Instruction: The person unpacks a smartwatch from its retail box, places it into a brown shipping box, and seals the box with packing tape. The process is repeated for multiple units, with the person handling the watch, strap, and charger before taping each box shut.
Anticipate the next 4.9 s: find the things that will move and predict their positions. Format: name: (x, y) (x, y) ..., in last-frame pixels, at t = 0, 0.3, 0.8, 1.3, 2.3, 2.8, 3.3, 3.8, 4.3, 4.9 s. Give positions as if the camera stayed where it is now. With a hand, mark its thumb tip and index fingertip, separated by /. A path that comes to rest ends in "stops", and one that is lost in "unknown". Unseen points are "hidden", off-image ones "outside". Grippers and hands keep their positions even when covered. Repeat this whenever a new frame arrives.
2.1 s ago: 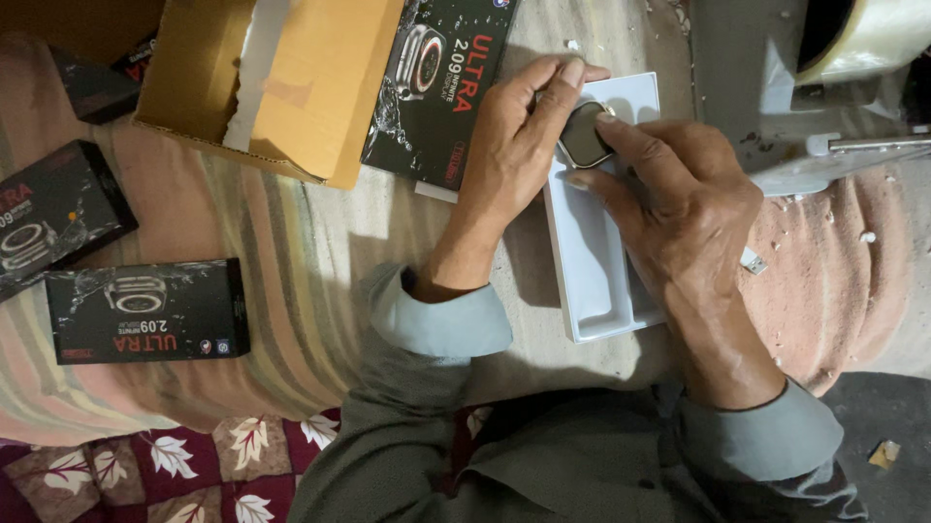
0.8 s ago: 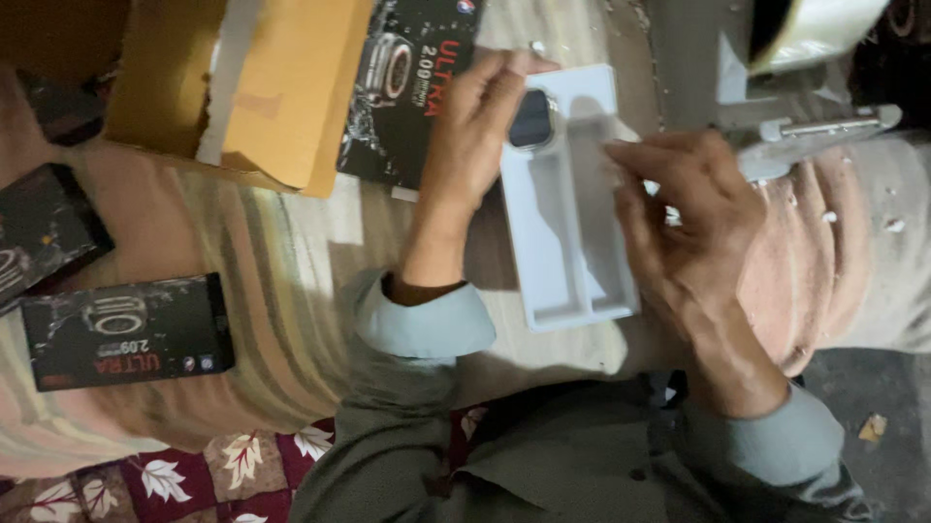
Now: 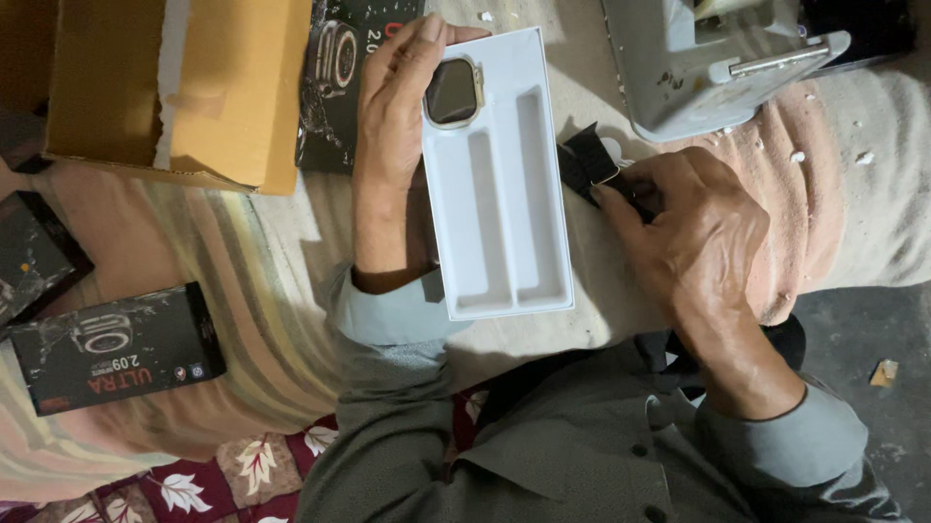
white plastic box tray: (496, 176) (496, 174) (496, 179) (502, 173) (502, 176) (506, 174) (506, 170) (514, 172) (511, 173) (526, 169)
smartwatch body: (452, 92) (455, 88) (446, 94) (448, 94) (452, 98) (456, 94) (454, 92) (466, 96) (456, 97) (477, 94)
long black ribbed strap: (579, 180) (579, 180) (611, 212) (545, 167) (533, 180) (535, 179) (549, 229) (554, 227) (548, 233) (557, 229)
black strap with buckle: (596, 157) (596, 157) (596, 157) (596, 157) (591, 134) (566, 162) (529, 160) (537, 160) (525, 175) (535, 145)
white charger with cable: (612, 151) (612, 151) (612, 151) (612, 151) (612, 151) (612, 151) (631, 137) (642, 134) (542, 161) (494, 181)
left hand: (429, 28)/(478, 41) (428, 27)/(479, 36) (425, 27)/(474, 33) (436, 28)/(477, 34) (433, 29)/(479, 38) (445, 25)/(487, 34) (443, 20)/(485, 31) (448, 22)/(487, 34) (454, 26)/(494, 38) (481, 27)/(514, 39)
right hand: (612, 192)/(638, 179) (617, 157)/(648, 140) (619, 199)/(638, 189) (572, 153)/(586, 167) (601, 155)/(624, 130) (609, 147)/(618, 157) (681, 135)/(687, 162) (674, 160)/(688, 156) (585, 197)/(601, 192) (543, 178)/(569, 176)

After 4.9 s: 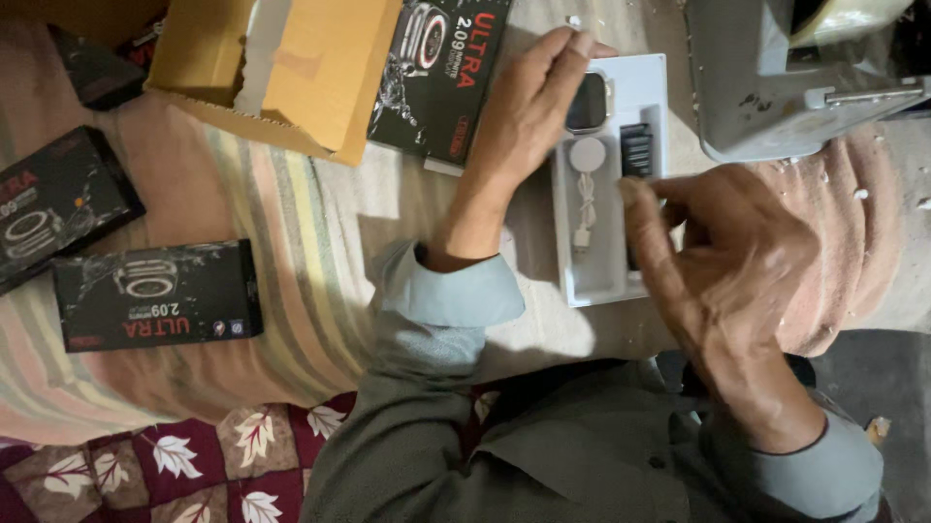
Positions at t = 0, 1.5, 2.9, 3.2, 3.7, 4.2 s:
white plastic box tray: (611, 180) (693, 228) (693, 228) (693, 228) (693, 228) (625, 167)
smartwatch body: (588, 102) (636, 120) (636, 120) (636, 120) (636, 120) (648, 92)
long black ribbed strap: (636, 240) (712, 304) (712, 304) (712, 304) (712, 304) (642, 241)
black strap with buckle: (636, 155) (769, 256) (769, 256) (769, 256) (769, 256) (681, 183)
white charger with cable: (586, 186) (675, 232) (675, 232) (675, 232) (675, 232) (615, 153)
white paper leaflet: (442, 167) (442, 167) (724, 204) (677, 301) (847, 307) (555, 128)
black ULTRA watch box lid: (439, 64) (448, 12) (574, 83) stops
left hand: (580, 44)/(602, 59) (441, 97)/(415, 61) (602, 212)/(583, 204) (649, 268)/(626, 284) (676, 233)/(646, 223) (527, 131)/(533, 121)
right hand: (631, 189)/(654, 190) (673, 231)/(663, 219) (716, 210)/(728, 180) (710, 353)/(729, 284) (834, 266)/(831, 277) (654, 147)/(664, 140)

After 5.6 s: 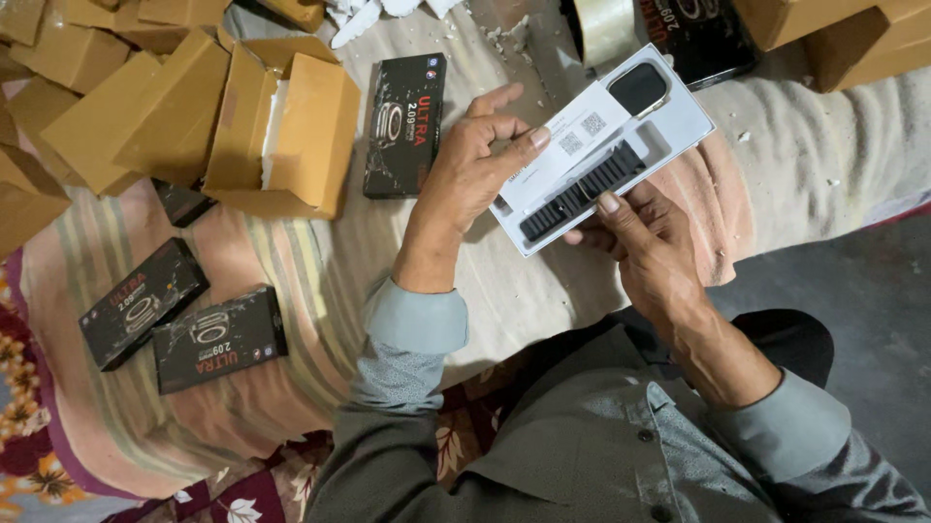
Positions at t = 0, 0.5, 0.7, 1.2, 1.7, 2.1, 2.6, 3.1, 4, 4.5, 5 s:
white plastic box tray: (601, 151) (613, 150) (613, 152) (624, 151) (629, 147) (628, 145) (631, 149) (662, 182) hidden hidden hidden
smartwatch body: (639, 89) (647, 91) (653, 94) (660, 93) (674, 91) (678, 86) (685, 87) hidden hidden hidden hidden
long black ribbed strap: (550, 216) (554, 220) (556, 218) (559, 216) (563, 213) (566, 212) (570, 219) hidden hidden hidden hidden
black strap with buckle: (607, 174) (603, 191) (607, 188) (618, 181) (628, 174) (636, 171) (641, 177) hidden hidden hidden hidden
white paper leaflet: (564, 148) (585, 171) (589, 188) (595, 178) (588, 161) (591, 157) (593, 160) hidden hidden hidden hidden
black ULTRA watch box lid: (404, 125) (404, 125) (404, 125) (404, 125) (404, 125) (401, 121) (547, 93) (644, 140) (619, 173) (531, 184) (504, 185)
left hand: (548, 137)/(542, 140) (564, 154)/(546, 149) (538, 138)/(515, 129) (567, 199)/(536, 183) (540, 144)/(510, 122) (450, 136)/(378, 92) (535, 148)/(529, 46) (615, 216)/(632, 74) (571, 269)/(611, 127) (522, 242)/(535, 140) (540, 222)/(544, 101)
right hand: (611, 196)/(591, 191) (618, 197)/(594, 185) (621, 198)/(600, 188) (623, 198)/(605, 190) (631, 201)/(612, 192) (636, 198)/(617, 188) (638, 204)/(615, 187) (643, 193)/(620, 178) (632, 226)/(606, 202) (585, 217)/(599, 168) (557, 209)/(560, 163)

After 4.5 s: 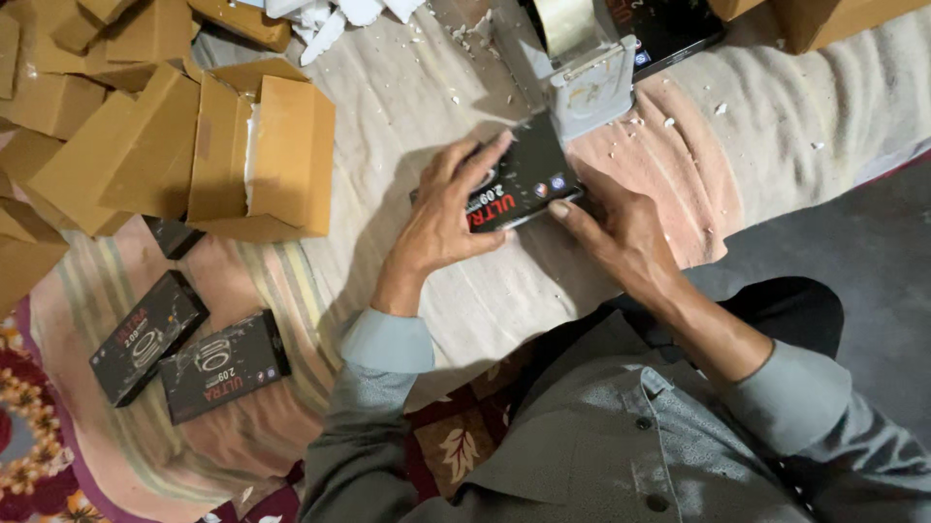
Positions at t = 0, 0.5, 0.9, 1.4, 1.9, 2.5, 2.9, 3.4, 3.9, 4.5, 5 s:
black ULTRA watch box lid: (498, 182) (467, 186) (468, 191) (436, 180) (495, 228) (509, 92) (409, 151) (423, 162) (447, 159) (423, 159) (423, 159)
brown cardboard shipping box: (260, 151) (260, 151) (260, 151) (255, 160) (399, 138) (414, 179) (390, 189) (403, 165) (409, 161) (415, 162) (423, 155)
left hand: (503, 240)/(502, 137) (519, 218)/(504, 98) (527, 228)/(494, 134) (342, 145)/(258, 119) (471, 189)/(449, 120) (501, 196)/(471, 173) (489, 211)/(484, 208) (460, 188)/(462, 90) (470, 196)/(458, 131) (423, 192)/(359, 155) (438, 156)/(372, 104)
right hand: (559, 209)/(569, 160) (526, 204)/(526, 159) (544, 184)/(547, 155) (506, 173)/(530, 155) (584, 214)/(585, 196) (613, 144)/(603, 79) (508, 135)/(516, 88) (486, 159)/(489, 145) (513, 204)/(517, 184) (503, 213)/(508, 158) (505, 169)/(525, 146)

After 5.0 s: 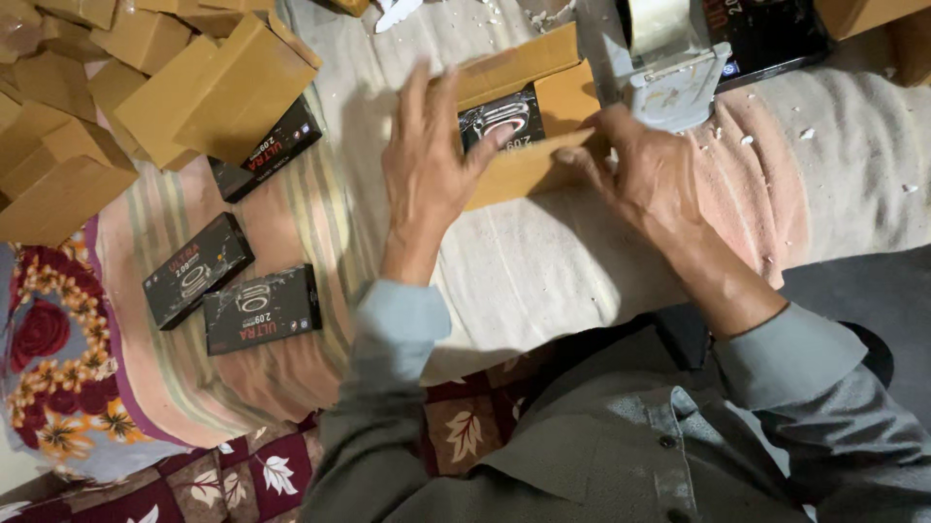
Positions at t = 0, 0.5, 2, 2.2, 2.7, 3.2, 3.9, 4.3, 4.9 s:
brown cardboard shipping box: (502, 125) (506, 130) (523, 109) (522, 108) (505, 117) (505, 118) (500, 117) (498, 119) (469, 112)
strip of clear packing tape: hidden hidden hidden hidden (656, 47) (657, 63) (658, 87) (642, 101) (495, 96)
left hand: (503, 133)/(444, 74) (537, 147)/(497, 79) (581, 145)/(553, 75) (621, 145)/(547, 79) (632, 114)/(537, 78) (640, 120)/(537, 73) (625, 119)/(533, 71) (630, 120)/(532, 78) (552, 134)/(493, 89)
right hand: (568, 155)/(591, 134) (554, 192)/(562, 135) (607, 145)/(613, 103) (639, 152)/(631, 122) (678, 30)/(694, 38) unknown

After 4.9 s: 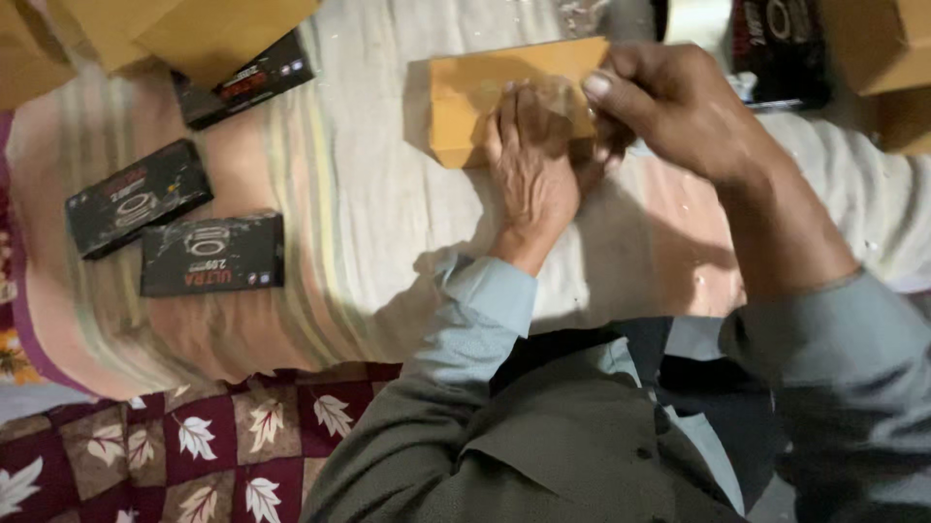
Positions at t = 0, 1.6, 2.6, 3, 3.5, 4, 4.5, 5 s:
brown cardboard shipping box: (519, 102) (539, 131) (540, 123) (546, 127) (520, 151) (514, 151) (513, 163) (511, 160)
strip of clear packing tape: (567, 92) (536, 107) (534, 115) (552, 119) (524, 141) (512, 137) (511, 156) (512, 146)
left hand: (596, 142)/(549, 85) (506, 94)/(494, 93) (524, 87)/(491, 95) (537, 112)/(513, 79) (510, 124)/(469, 124) (497, 111)/(471, 121) (490, 104)/(472, 118) (484, 138)/(459, 112)
right hand: (598, 94)/(606, 115) (541, 92)/(550, 57) (499, 196)/(538, 84) (515, 181)/(575, 85) (536, 142)/(594, 86) (525, 115)/(549, 99) (519, 113)/(552, 96) (527, 115)/(552, 97)

